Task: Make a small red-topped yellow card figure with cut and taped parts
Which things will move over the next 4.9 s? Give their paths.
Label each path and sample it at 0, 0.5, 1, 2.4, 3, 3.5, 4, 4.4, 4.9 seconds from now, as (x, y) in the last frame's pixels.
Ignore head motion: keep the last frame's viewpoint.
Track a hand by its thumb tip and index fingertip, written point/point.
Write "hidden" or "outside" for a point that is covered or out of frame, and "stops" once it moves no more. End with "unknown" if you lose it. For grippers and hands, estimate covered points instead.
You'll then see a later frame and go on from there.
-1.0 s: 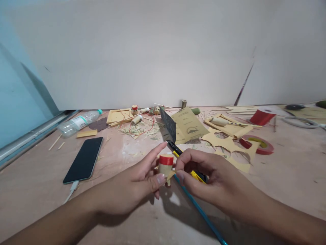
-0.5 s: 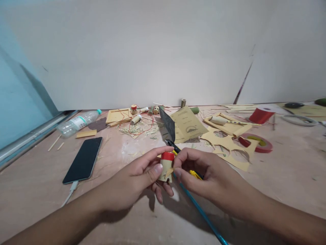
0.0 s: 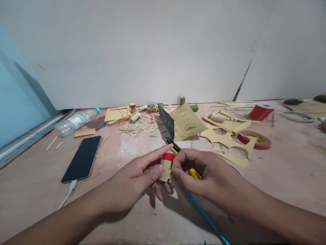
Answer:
left hand: (168, 165)/(171, 145) (169, 165)/(172, 146) (170, 168)/(171, 145) (172, 169)/(170, 147) (166, 159)/(170, 146) (170, 166)/(172, 146) (171, 176)/(170, 149) (172, 174)/(173, 152) (167, 178)/(174, 155)
right hand: (174, 170)/(176, 179) (172, 170)/(175, 177) (173, 170)/(175, 177) (172, 171)/(173, 181) (174, 167)/(174, 179) (173, 171)/(175, 183) (174, 172)/(174, 184) (175, 163)/(174, 174) (173, 154)/(170, 149)

